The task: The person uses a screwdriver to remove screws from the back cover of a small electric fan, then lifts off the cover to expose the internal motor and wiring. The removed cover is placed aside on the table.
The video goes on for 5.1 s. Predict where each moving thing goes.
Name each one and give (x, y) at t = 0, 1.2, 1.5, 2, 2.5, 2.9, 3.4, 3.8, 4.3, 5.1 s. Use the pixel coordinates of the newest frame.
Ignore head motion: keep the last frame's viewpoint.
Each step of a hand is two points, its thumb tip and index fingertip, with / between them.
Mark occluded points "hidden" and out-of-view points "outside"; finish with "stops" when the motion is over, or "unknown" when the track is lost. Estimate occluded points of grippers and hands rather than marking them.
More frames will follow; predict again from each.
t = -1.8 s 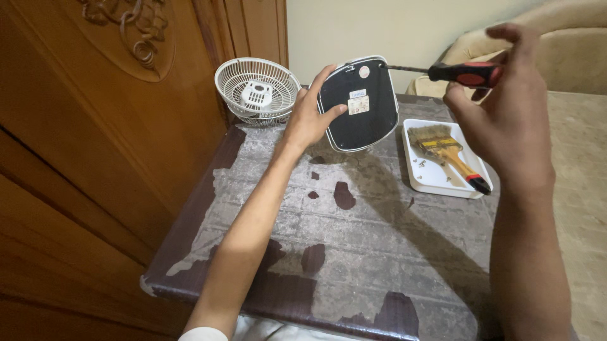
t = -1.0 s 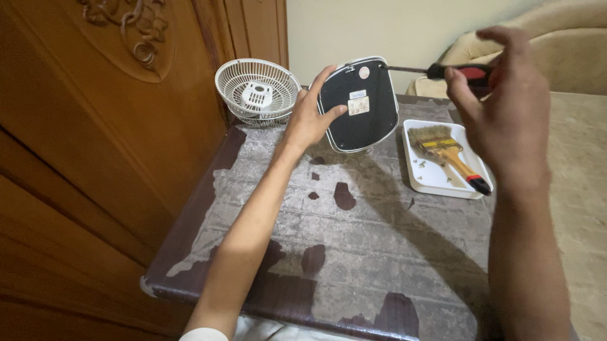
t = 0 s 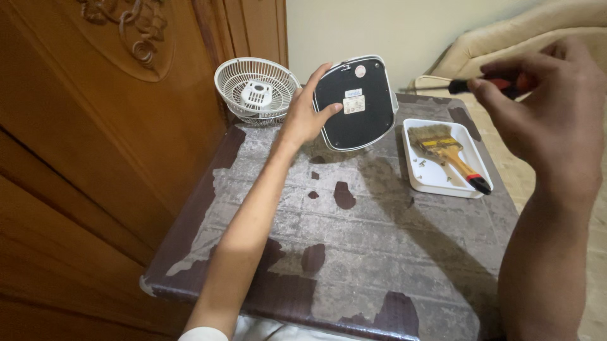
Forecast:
red and black screwdriver: (467, 86) (413, 162) (402, 166) (398, 174) stops
black fan base cover: (355, 104) (353, 105) (353, 105) (352, 111) (361, 129) (362, 134) (363, 137) (360, 139) stops
white fan base housing: (355, 103) (353, 104) (353, 104) (352, 110) (360, 125) (362, 128) (363, 132) (360, 132) stops
left hand: (341, 109)/(329, 64) (339, 108)/(330, 61) (338, 110)/(329, 63) (340, 104)/(325, 71) (349, 122)/(346, 83) (353, 129)/(353, 87) (354, 133)/(355, 89) (352, 134)/(349, 95) (369, 112)/(362, 96) (370, 113)/(360, 99)
right hand: (478, 87)/(495, 67) (410, 168)/(419, 173) (398, 175)/(407, 184) (395, 167)/(398, 160) (392, 105)/(395, 97) (385, 106)/(386, 98) (384, 112)/(388, 105) (381, 115)/(385, 109) (375, 119)/(379, 109) (410, 131)/(412, 132)

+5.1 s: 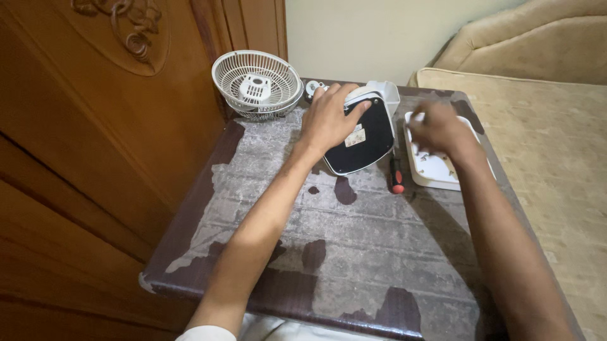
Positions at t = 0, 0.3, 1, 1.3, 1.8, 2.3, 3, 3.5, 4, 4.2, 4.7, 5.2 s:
red and black screwdriver: (396, 168) (396, 168) (425, 149) (453, 118) (458, 118) (440, 120) (437, 120) (439, 113) (435, 93) (431, 95) (436, 86) (436, 78)
black fan base cover: (358, 135) (358, 135) (362, 131) (364, 125) (366, 124) (366, 125) (366, 125) (367, 125) (366, 123) (367, 124) (366, 120) (364, 119)
white fan base housing: (358, 129) (358, 129) (362, 126) (364, 123) (366, 121) (366, 121) (366, 121) (367, 121) (366, 119) (367, 120) (366, 116) (364, 115)
left hand: (368, 106)/(358, 91) (369, 105)/(357, 91) (363, 101)/(348, 91) (358, 95)/(342, 87) (358, 95)/(355, 68) (358, 95)/(355, 69) (358, 95)/(355, 70) (359, 95)/(355, 70) (357, 96)/(353, 69) (360, 96)/(355, 69) (356, 91)/(350, 64) (351, 91)/(347, 67)
right hand: (409, 124)/(410, 124) (393, 158)/(408, 158) (407, 147)/(420, 127) (456, 123)/(457, 110) (466, 122)/(459, 110) (449, 124)/(441, 113) (447, 131)/(438, 110) (437, 125)/(441, 92) (441, 78)/(466, 58) (433, 88)/(456, 48) (450, 81)/(484, 44) (440, 72)/(475, 28)

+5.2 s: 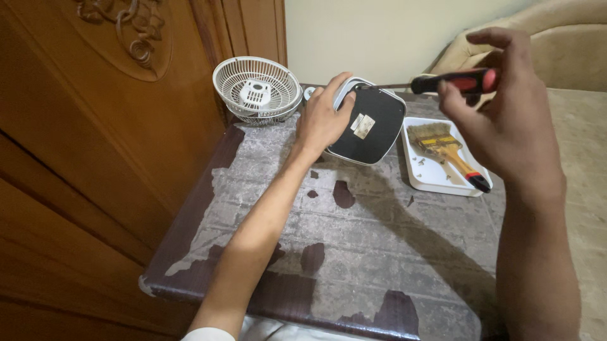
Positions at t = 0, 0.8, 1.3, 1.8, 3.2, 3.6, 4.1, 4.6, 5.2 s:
red and black screwdriver: (434, 84) (426, 87) (420, 87) (427, 87) (430, 84) (429, 86) (429, 89) (431, 89) (468, 81)
right hand: (439, 79)/(472, 37) (426, 93)/(455, 40) (430, 90)/(460, 58) (432, 82)/(463, 46) (442, 81)/(479, 37) (440, 79)/(477, 45) (437, 92)/(453, 63) (443, 98)/(457, 69) (477, 82)/(492, 66)

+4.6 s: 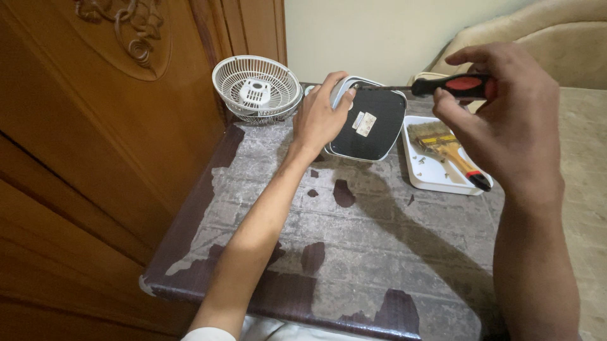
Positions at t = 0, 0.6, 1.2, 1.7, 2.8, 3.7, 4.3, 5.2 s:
red and black screwdriver: (432, 87) (472, 79) (421, 121) (403, 160) (401, 174) stops
black fan base cover: (364, 122) (363, 122) (356, 123) (356, 123) (357, 138) stops
white fan base housing: (364, 118) (363, 120) (357, 121) (356, 121) (356, 130) stops
left hand: (353, 91)/(345, 74) (350, 90)/(343, 73) (347, 90)/(343, 72) (347, 90)/(343, 71) (359, 104)/(356, 83) (363, 109)/(364, 86) (358, 133)/(366, 80) (334, 151)/(353, 77)
right hand: (445, 96)/(458, 67) (479, 81)/(494, 64) (416, 123)/(424, 115) (408, 179)/(409, 162) (371, 108)/(374, 102) (370, 108)/(374, 102) (373, 106)/(377, 109) (428, 149)/(432, 148)

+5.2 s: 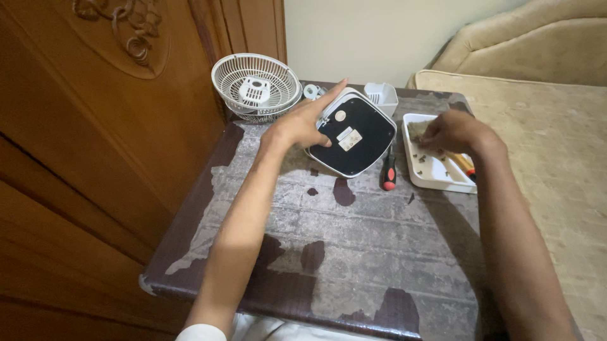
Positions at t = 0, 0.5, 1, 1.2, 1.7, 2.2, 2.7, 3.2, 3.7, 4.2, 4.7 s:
black fan base cover: (351, 136) (345, 134) (345, 138) (345, 139) (335, 140) (333, 140) (330, 141) (331, 143) (330, 141) (328, 79) (301, 37)
left hand: (329, 149)/(348, 75) (329, 132)/(343, 84) (324, 136)/(342, 89) (325, 135)/(340, 95) (326, 123)/(340, 93) (318, 117)/(340, 95) (317, 117)/(338, 87) (318, 146)/(313, 129) (314, 128)/(312, 119) (292, 71)/(296, 70) (272, 58)/(274, 49)
right hand: (424, 147)/(428, 146) (424, 175)/(434, 171) (396, 112)/(402, 108) (359, 117)/(363, 104) (334, 142)/(336, 116) (341, 144)/(341, 114) (325, 145)/(335, 120) (329, 147)/(332, 122) (338, 121)/(364, 97) (374, 93)/(370, 87) (394, 77)/(388, 62)

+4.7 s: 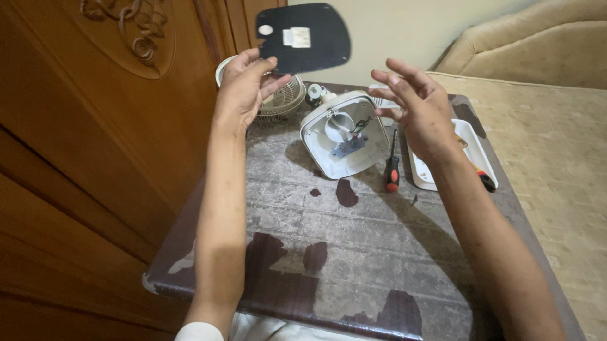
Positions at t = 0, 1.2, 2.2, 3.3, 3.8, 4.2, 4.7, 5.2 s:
red and black screwdriver: (393, 167) (393, 167) (393, 167) (422, 129) (418, 166) (424, 118) (413, 87) (406, 89)
black fan base cover: (303, 39) (255, 88) (259, 91) stops
white fan base housing: (345, 134) (345, 134) (347, 136) (346, 138) (345, 129) (346, 112) (338, 100) (338, 100)
left hand: (274, 60)/(276, 51) (262, 100)/(251, 84) (342, 113)/(343, 91) (344, 115)/(356, 91) (342, 93)/(348, 79) (326, 78)/(329, 63) (309, 71)/(317, 44) (308, 74)/(316, 49)
right hand: (395, 78)/(389, 64) (377, 97)/(369, 96) (404, 155)/(398, 153) (423, 157)/(422, 136) (421, 183)/(447, 175) (436, 120)/(464, 110) (432, 78)/(454, 75) (421, 80)/(442, 79)

